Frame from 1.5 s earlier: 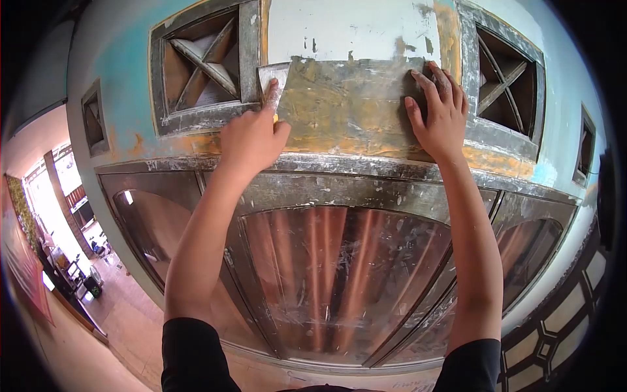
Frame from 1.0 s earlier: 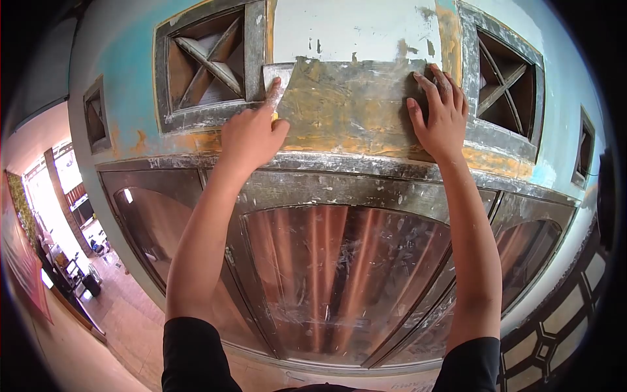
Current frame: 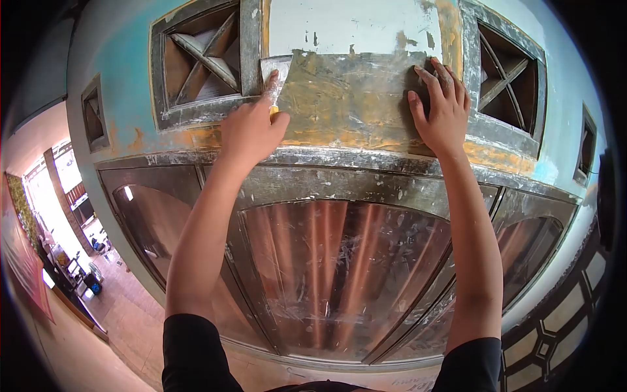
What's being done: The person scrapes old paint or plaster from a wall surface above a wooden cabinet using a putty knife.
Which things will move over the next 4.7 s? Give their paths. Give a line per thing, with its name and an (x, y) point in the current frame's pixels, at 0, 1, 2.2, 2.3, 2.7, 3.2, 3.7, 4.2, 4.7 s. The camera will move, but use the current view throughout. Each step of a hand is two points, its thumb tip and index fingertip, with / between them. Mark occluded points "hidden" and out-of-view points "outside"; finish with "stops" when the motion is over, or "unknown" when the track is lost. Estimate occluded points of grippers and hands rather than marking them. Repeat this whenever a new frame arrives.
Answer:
putty knife with yellow handle: (272, 91) (379, 77) outside outside outside outside (480, 19) (478, 20) (489, 18)
left hand: (278, 115)/(273, 73) (391, 119)/(371, 63) outside (330, 0)/outside outside (327, 1)/outside (335, 19)/outside unknown
right hand: (414, 92)/(419, 69) (367, 136)/(372, 95) outside outside outside (466, 13)/(473, 5) (485, 34)/(489, 28) (479, 34)/(485, 29) (491, 30)/(495, 26)

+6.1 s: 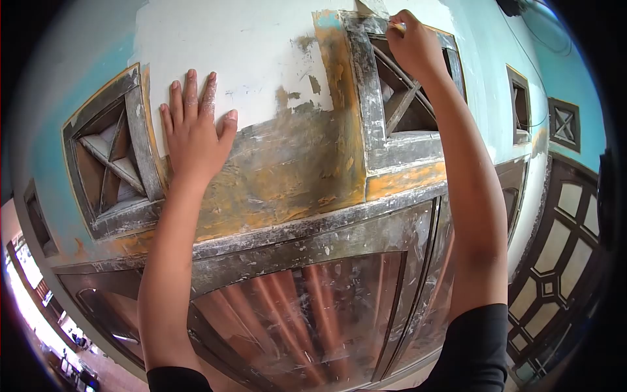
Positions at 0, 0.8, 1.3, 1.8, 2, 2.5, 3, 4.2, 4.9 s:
putty knife with yellow handle: (385, 18) (401, 34) (401, 32) (407, 30) (410, 32) (403, 28) (386, 1) (438, 14) outside
right hand: (391, 27)/(394, 21) (405, 46)/(408, 39) (406, 42)/(408, 35) (410, 39)/(414, 32) (411, 39)/(414, 33) (406, 35)/(410, 31) (395, 10)/(400, 6) (437, 21)/(440, 20) (406, 7)/(409, 6)

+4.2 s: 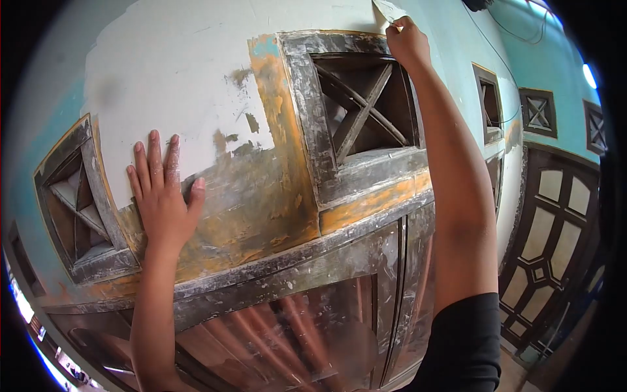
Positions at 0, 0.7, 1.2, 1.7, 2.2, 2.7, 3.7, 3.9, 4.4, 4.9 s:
putty knife with yellow handle: (392, 20) (351, 9) outside outside (143, 38) (131, 49) (111, 73) (154, 118) (234, 247) (201, 232)
left hand: (189, 179)/(174, 137) (193, 179)/(175, 137) (196, 179)/(174, 137) (201, 182)/(175, 139) (203, 186)/(177, 143) (183, 193)/(167, 147) (172, 206)/(149, 166) (171, 214)/(148, 176) unknown
right hand: (391, 27)/(395, 25) (353, 17)/(357, 15) outside (256, 2)/outside (146, 49)/(158, 36) (150, 22)/(159, 12) (119, 92)/(125, 75) (164, 147)/(168, 131) (238, 276)/(241, 262) (208, 265)/(212, 249)

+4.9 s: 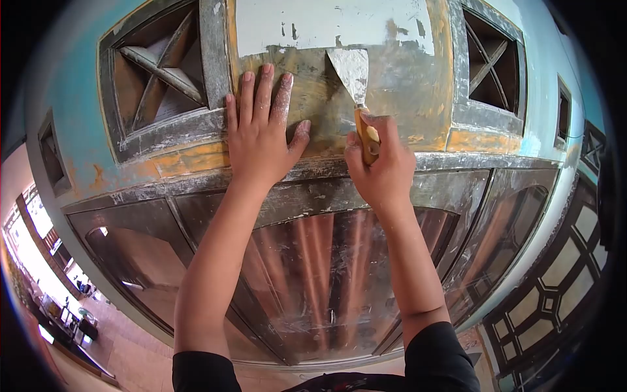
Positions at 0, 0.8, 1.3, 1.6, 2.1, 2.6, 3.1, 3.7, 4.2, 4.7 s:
putty knife with yellow handle: (358, 99) (346, 102) (338, 101) (330, 99) (395, 105) (439, 101) (430, 114) (320, 76) (258, 86) (268, 102)
left hand: (300, 121)/(287, 76) (303, 120)/(287, 75) (304, 124)/(290, 78) (303, 124)/(289, 78) (303, 124)/(289, 78) (341, 84)/(331, 38) (352, 112)/(345, 66) (335, 116)/(305, 67) (266, 126)/(257, 76) (276, 134)/(259, 86)
right hand: (349, 137)/(364, 119) (336, 137)/(353, 119) (327, 137)/(344, 118) (319, 133)/(337, 114) (391, 137)/(405, 122) (434, 129)/(445, 116) (423, 144)/(436, 125) (385, 136)/(374, 106) (409, 86)/(413, 54) (409, 84)/(414, 55)

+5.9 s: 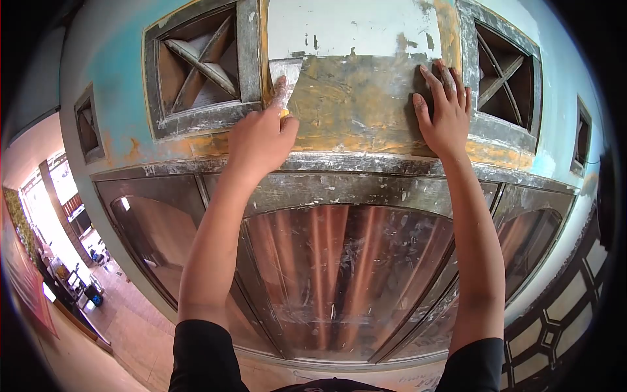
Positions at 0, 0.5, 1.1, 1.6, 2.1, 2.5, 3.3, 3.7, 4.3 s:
putty knife with yellow handle: (282, 94) (281, 92) (281, 94) (282, 91) (295, 90) (316, 94) (330, 99) (405, 121) (445, 102)
left hand: (288, 120)/(280, 82) (286, 118)/(279, 82) (287, 121)/(281, 86) (286, 116)/(281, 79) (306, 117)/(295, 116) (321, 120)/(312, 79) (346, 138)/(323, 83) (407, 175)/(393, 107) (317, 103)/(316, 66)
right hand: (418, 95)/(423, 68) (418, 94)/(424, 68) (420, 96)/(426, 71) (421, 98)/(427, 73) (421, 99)/(427, 74) (421, 100)/(428, 75) (412, 122)/(419, 94) (406, 128)/(395, 108) (441, 114)/(439, 83)

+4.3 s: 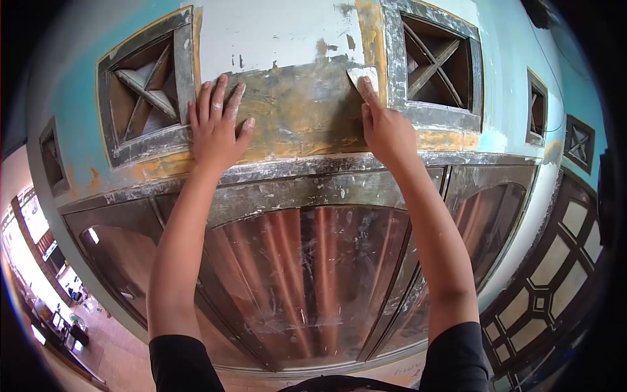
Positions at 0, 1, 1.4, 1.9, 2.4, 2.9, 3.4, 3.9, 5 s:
putty knife with yellow handle: (369, 97) (360, 92) (352, 90) (352, 91) (353, 95) (349, 53) (338, 34) outside hidden
right hand: (367, 109)/(363, 79) (359, 108)/(357, 77) (350, 106)/(350, 74) (353, 103)/(348, 73) (355, 110)/(351, 78) (354, 76)/(347, 47) (344, 53)/(344, 32) (337, 11)/outside outside

